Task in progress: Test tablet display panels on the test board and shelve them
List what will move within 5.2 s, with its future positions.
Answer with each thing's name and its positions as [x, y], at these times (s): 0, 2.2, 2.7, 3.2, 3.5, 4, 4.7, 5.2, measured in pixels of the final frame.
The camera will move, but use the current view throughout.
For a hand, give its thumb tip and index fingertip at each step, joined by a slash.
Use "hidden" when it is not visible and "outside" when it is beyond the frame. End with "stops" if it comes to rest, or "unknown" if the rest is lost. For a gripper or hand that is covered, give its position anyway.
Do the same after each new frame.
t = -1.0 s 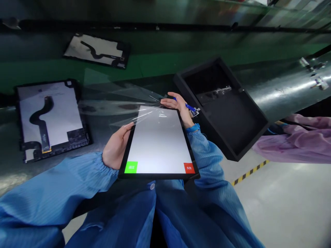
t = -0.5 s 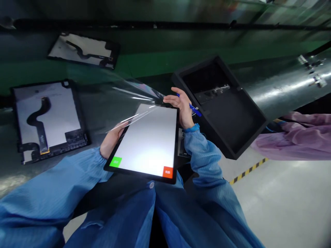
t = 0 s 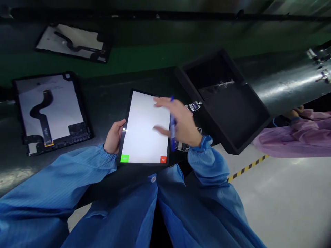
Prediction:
tablet display panel: [146, 129] hidden hidden hidden [121, 41] stops
tablet display panel: [209, 76] [209, 76] [209, 76] [209, 76] [222, 82] [237, 51] outside [135, 117]
black foam tray: [223, 101] [223, 101] [223, 101] [223, 101] [223, 101] [223, 101] [227, 102] [257, 181]
blue pen: [172, 124] [184, 140] [198, 126] [206, 130] [207, 131] [207, 130] [216, 132] [235, 196]
test circuit board: [182, 143] [182, 139] [188, 140] stops
right hand: [156, 124]/[156, 103] [181, 130]/[182, 127] [195, 116]/[201, 103] [205, 119]/[205, 112] [207, 119]/[208, 111] [209, 120]/[209, 113] [217, 124]/[217, 119] [237, 186]/[239, 187]

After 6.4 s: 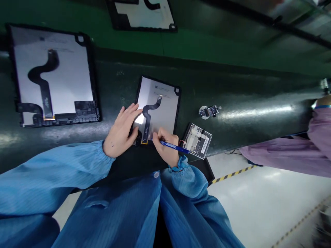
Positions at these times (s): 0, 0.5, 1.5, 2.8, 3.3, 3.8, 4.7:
tablet display panel: [158, 112] [160, 116] [162, 116] [157, 114] [157, 114] [157, 114] [157, 124]
blue pen: [174, 147] [195, 125] [219, 144] [198, 144] [199, 144] [199, 144] [187, 146]
left hand: [136, 126]/[145, 110] [139, 131]/[148, 112] [190, 141]/[189, 138] [183, 137]/[184, 137] [184, 137]/[184, 138] [183, 137]/[185, 138] [129, 124]/[140, 124]
right hand: [155, 133]/[164, 144] [177, 110]/[176, 111] [208, 129]/[212, 134] [193, 136]/[192, 133] [194, 135]/[192, 133] [191, 136]/[192, 133] [170, 159]/[184, 123]

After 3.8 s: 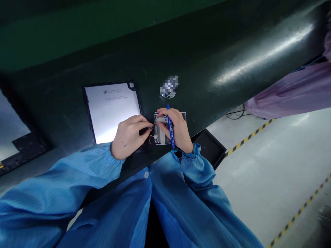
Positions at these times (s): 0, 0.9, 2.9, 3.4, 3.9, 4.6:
tablet display panel: [113, 114] [115, 123] [116, 127] [116, 121] [121, 121] [124, 125]
blue pen: [170, 127] [156, 135] [166, 137] [150, 138] [168, 130] [176, 141]
left hand: [149, 127]/[153, 127] [69, 140]/[86, 135] [97, 133]/[88, 119] [86, 119]/[109, 116] [86, 120]/[109, 118] [89, 121]/[116, 119]
right hand: [159, 122]/[157, 118] [147, 154]/[140, 112] [148, 131]/[156, 109] [127, 136]/[155, 99] [149, 111]/[155, 93] [151, 132]/[156, 134]

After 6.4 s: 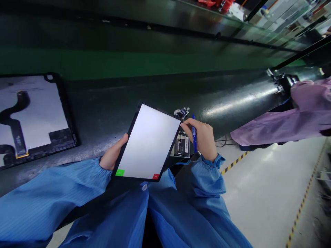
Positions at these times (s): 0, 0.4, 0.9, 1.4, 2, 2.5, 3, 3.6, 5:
tablet display panel: [148, 143] [148, 148] [147, 145] [148, 141] [149, 143] [143, 135] [144, 131] [142, 132] [141, 130]
blue pen: [194, 134] [186, 116] [183, 118] [177, 105] [178, 106] [184, 109] [150, 137] [189, 143] [193, 145]
clear protective film: hidden [155, 136] [130, 114] [105, 95] [106, 95] [115, 89] hidden hidden hidden
left hand: [129, 134]/[142, 138] [132, 135]/[144, 137] [127, 132]/[139, 134] [126, 126]/[141, 127] [125, 128]/[140, 128] [122, 123]/[135, 124] [121, 124]/[133, 125] [115, 129]/[126, 128] [117, 129]/[128, 129]
right hand: [182, 125]/[183, 130] [166, 106]/[168, 111] [164, 117]/[171, 87] [170, 97]/[163, 85] [171, 96]/[162, 88] [177, 97]/[171, 92] [139, 146]/[136, 123] [183, 131]/[180, 129] [186, 134]/[183, 131]

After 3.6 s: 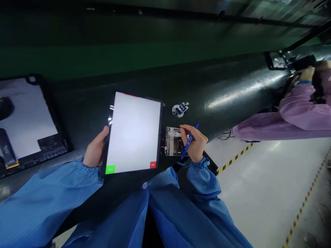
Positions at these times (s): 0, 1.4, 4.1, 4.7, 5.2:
tablet display panel: [134, 134] [135, 134] [130, 37] [43, 43] [43, 43]
tablet display panel: [23, 124] [23, 124] [23, 124] [24, 120] [85, 113]
blue pen: [189, 141] [193, 144] [203, 140] [166, 135] [123, 123]
left hand: [109, 130]/[122, 128] [111, 130]/[123, 129] [136, 43]/[135, 33] [5, 148]/outside [70, 147]/[64, 126]
right hand: [182, 129]/[179, 127] [185, 132]/[182, 129] [203, 130]/[203, 126] [149, 120]/[141, 115] [111, 120]/[115, 114]

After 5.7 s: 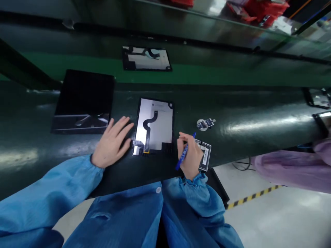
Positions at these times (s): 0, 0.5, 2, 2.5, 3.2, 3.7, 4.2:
tablet display panel: [155, 126] [154, 124] [165, 128] [163, 128] stops
blue pen: [185, 152] [172, 151] [206, 142] [206, 154] [203, 155] [203, 155] [200, 154]
left hand: [129, 138]/[134, 122] [139, 147]/[142, 127] [179, 140]/[182, 137] [183, 147]/[184, 146] stops
right hand: [178, 140]/[178, 138] [154, 139]/[161, 148] [185, 140]/[199, 139] [197, 143]/[199, 143] [195, 144]/[196, 144] [195, 144]/[196, 145] [190, 149]/[192, 144]

